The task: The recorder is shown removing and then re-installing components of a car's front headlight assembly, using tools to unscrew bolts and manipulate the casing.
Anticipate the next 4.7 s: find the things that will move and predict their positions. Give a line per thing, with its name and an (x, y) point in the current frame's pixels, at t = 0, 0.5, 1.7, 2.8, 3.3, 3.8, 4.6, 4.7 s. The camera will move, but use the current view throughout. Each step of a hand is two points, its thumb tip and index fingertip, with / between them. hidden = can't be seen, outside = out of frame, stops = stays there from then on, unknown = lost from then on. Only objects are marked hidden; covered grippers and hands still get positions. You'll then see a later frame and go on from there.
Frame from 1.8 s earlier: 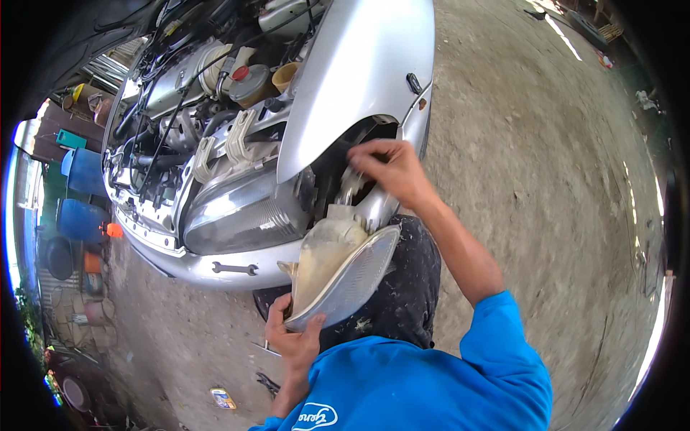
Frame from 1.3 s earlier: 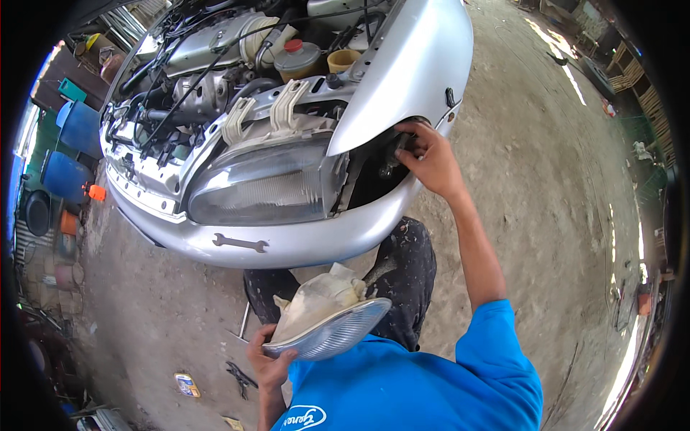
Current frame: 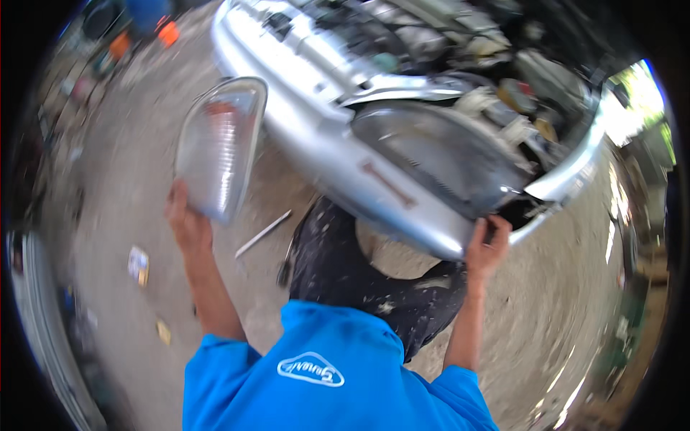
clear corner light housing: (221, 149) (274, 215) hidden hidden hidden hidden hidden hidden
T-handle socket wrench: (263, 234) (263, 234) (263, 234) (263, 234) (263, 234) (270, 232) (279, 230) (276, 231)
left hand: (180, 185)/(187, 177) (258, 223)/(260, 227) (364, 139)/(352, 115) (365, 139)/(355, 106) (343, 135)/(333, 97) (318, 111)/(309, 95) (270, 242)/(267, 233) (267, 240)/(265, 235)
right hand: (483, 220)/(489, 217) (491, 222)/(495, 219) (475, 207)/(518, 197) (508, 223)/(502, 226) (498, 224)/(494, 224) (493, 226)/(491, 223) (515, 240)/(509, 235) (513, 237)/(507, 233)

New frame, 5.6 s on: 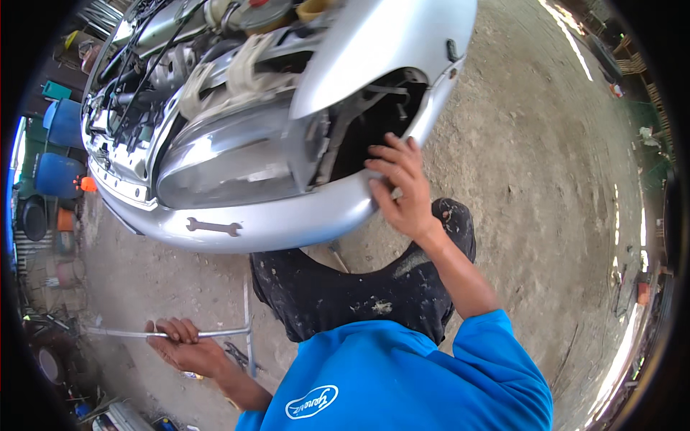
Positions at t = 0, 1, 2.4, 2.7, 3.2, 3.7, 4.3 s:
T-handle socket wrench: (199, 334) (470, 183) (436, 190) (438, 185) (440, 173) (434, 167) (435, 155)
left hand: (149, 334)/(153, 316) (408, 162)/(423, 166) (535, 177)/(518, 140) (549, 159)/(536, 164) (561, 191)/(550, 197) (523, 262)/(529, 244) (412, 239)/(411, 223)
right hand: (380, 183)/(373, 166) (516, 188)/(500, 199) (505, 207)/(499, 219) (499, 213)/(493, 211) (484, 207)/(486, 186) (490, 168)/(491, 155) (501, 172)/(498, 161)

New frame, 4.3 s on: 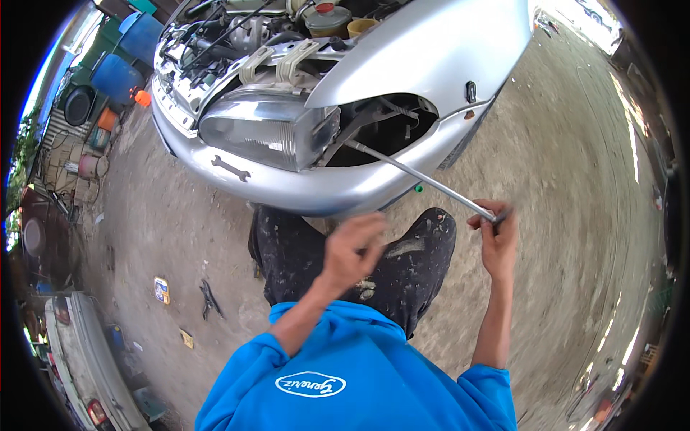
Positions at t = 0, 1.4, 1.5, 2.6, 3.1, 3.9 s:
T-handle socket wrench: (429, 181) (447, 290) (446, 289) (377, 330) stops
main headlight assembly: (267, 129) (267, 129) (267, 129) (275, 123) stops
left hand: (378, 239)/(380, 224) (294, 179)/(297, 174) (290, 178)/(291, 171) (219, 118)/(208, 114) (215, 114)/(210, 112) (210, 116)/(211, 111)
right hand: (484, 218)/(484, 207) (453, 317)/(447, 315) (459, 315)/(455, 314) (305, 152)/(362, 102) (307, 155)/(364, 106) (301, 153)/(357, 101)

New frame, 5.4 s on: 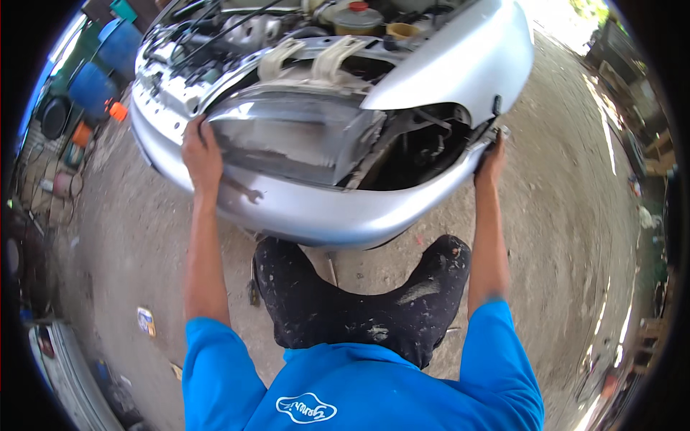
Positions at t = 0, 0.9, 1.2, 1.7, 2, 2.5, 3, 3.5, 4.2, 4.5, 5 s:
black and yellow screwdriver: (253, 289) (253, 289) (253, 289) (246, 270) (231, 266) (151, 134) (152, 77) (183, 96) (226, 123) (242, 129) (259, 134)
main headlight assembly: (289, 135) (304, 112) stops
silver front bumper: (232, 203) (250, 190) (262, 184) (181, 122) stops
left hand: (204, 122)/(202, 117) (196, 181)/(195, 173) (215, 245)/(216, 243) (257, 282)/(252, 281) (247, 282)/(242, 283) (178, 178)/(174, 176) (183, 123)/(178, 120) (189, 89)/(186, 80) (220, 114)/(222, 111) (219, 103)/(222, 104) (214, 92)/(226, 123)
right hand: (500, 133)/(488, 131) (508, 126)/(498, 124) (513, 137)/(506, 129) (476, 205)/(480, 197) (484, 205)/(494, 197) (229, 200)/(232, 188) (163, 155)/(174, 160) (187, 110)/(189, 125) (213, 102)/(207, 108) (219, 103)/(211, 107) (233, 103)/(219, 109)

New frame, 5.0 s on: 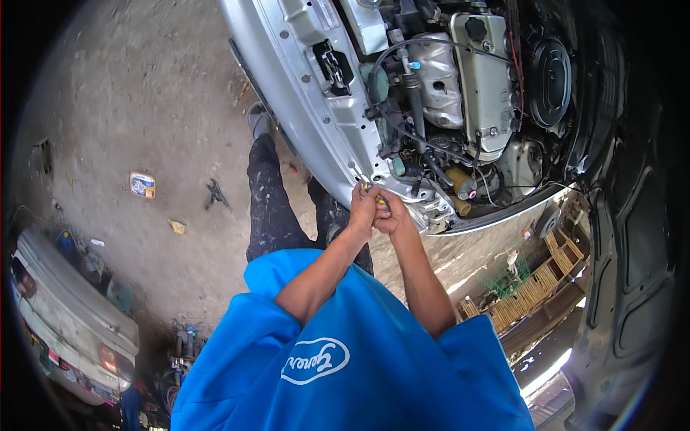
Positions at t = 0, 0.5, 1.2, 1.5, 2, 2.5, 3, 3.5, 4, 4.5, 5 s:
black and yellow screwdriver: (374, 195) (361, 189) (357, 187) (353, 190) (347, 192) (356, 193) (366, 197) (360, 191) (369, 191) (365, 187) (368, 180)
left hand: (375, 186)/(362, 187) (382, 199)/(352, 181) (367, 184)/(363, 181) (365, 188)/(363, 183) (348, 192)/(351, 184) (351, 176)/(358, 183) (359, 172)/(363, 178) (359, 173)/(362, 178) (356, 170)/(363, 175) (358, 167)/(361, 172) (350, 162)/(354, 167)
right hand: (378, 186)/(368, 191) (373, 194)/(362, 192) (364, 184)/(351, 185) (358, 186)/(343, 190) (350, 182)/(340, 192) (365, 190)/(369, 196) (370, 200)/(370, 188) (363, 201)/(370, 187) (376, 179)/(364, 179) (372, 191)/(368, 191) (375, 189)/(382, 184)

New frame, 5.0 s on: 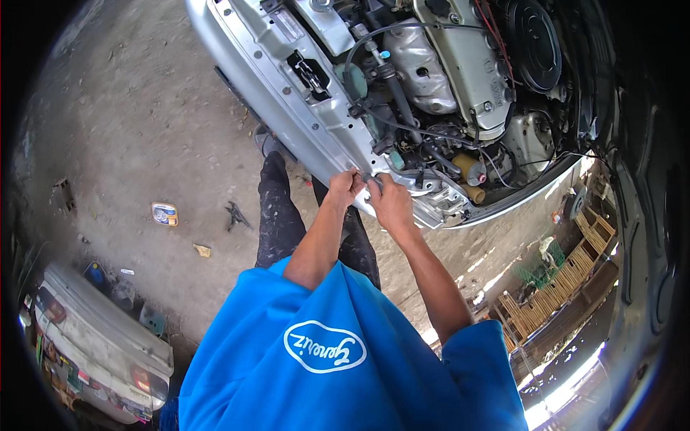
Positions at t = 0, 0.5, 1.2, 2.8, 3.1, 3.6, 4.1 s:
black and yellow screwdriver: (373, 181) hidden hidden (352, 181) (348, 179) (342, 176) (312, 159)
left hand: (353, 166)/(357, 170) (377, 199)/(395, 177) (365, 198)/(360, 186) (361, 202)/(361, 184) (352, 201)/(352, 184) (356, 198)/(352, 185) (314, 168)/(312, 152)
right hand: (374, 186)/(381, 181) (368, 189)/(372, 176) (349, 190)/(351, 177) (334, 186)/(331, 175) (344, 168)/(336, 170) (348, 162)/(334, 165) (333, 173)/(329, 169)

